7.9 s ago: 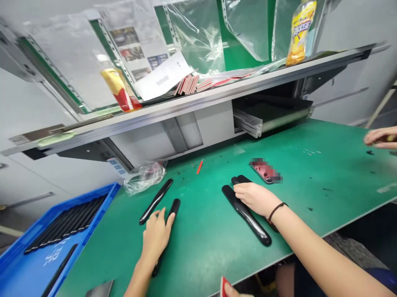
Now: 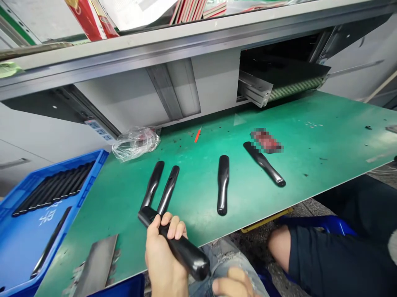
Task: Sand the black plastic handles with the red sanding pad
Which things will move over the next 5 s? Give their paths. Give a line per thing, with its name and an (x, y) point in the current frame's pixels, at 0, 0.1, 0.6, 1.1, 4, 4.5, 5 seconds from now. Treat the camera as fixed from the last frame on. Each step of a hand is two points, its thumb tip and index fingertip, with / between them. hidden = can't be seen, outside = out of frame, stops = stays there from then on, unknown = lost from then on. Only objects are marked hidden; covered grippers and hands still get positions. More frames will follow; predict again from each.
red sanding pad: hidden (224, 222) (250, 189) (248, 190) (239, 190) (271, 172) (275, 189)
glossy black plastic handle: (174, 242) (172, 245) (173, 199) (178, 191) hidden hidden hidden
left hand: (163, 214)/(159, 224) (164, 217)/(159, 227) (181, 192)/(171, 183) (183, 187)/(166, 180) unknown
right hand: (219, 273)/(199, 279) (228, 241)/(214, 236) (246, 197)/(243, 182) (244, 198)/(240, 184) (230, 196)/(236, 181) (274, 188)/(278, 165) (278, 199)/(273, 174)

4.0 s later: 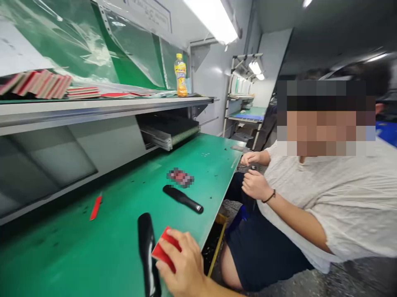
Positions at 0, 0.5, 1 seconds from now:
red sanding pad: (166, 249) (189, 207) (196, 221)
right hand: (158, 266)/(160, 241) (197, 219)/(191, 198) (202, 228)/(190, 209)

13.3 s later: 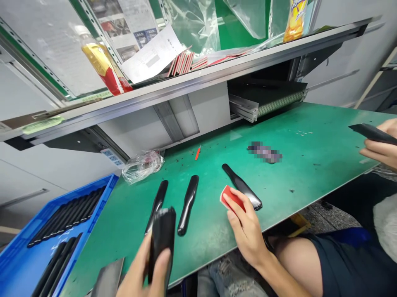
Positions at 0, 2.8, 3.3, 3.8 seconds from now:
red sanding pad: (231, 200) (249, 288) (246, 257) (249, 255)
right hand: (229, 221)/(221, 203) outside/(226, 234) (229, 242)/(223, 239) (237, 243)/(233, 237)

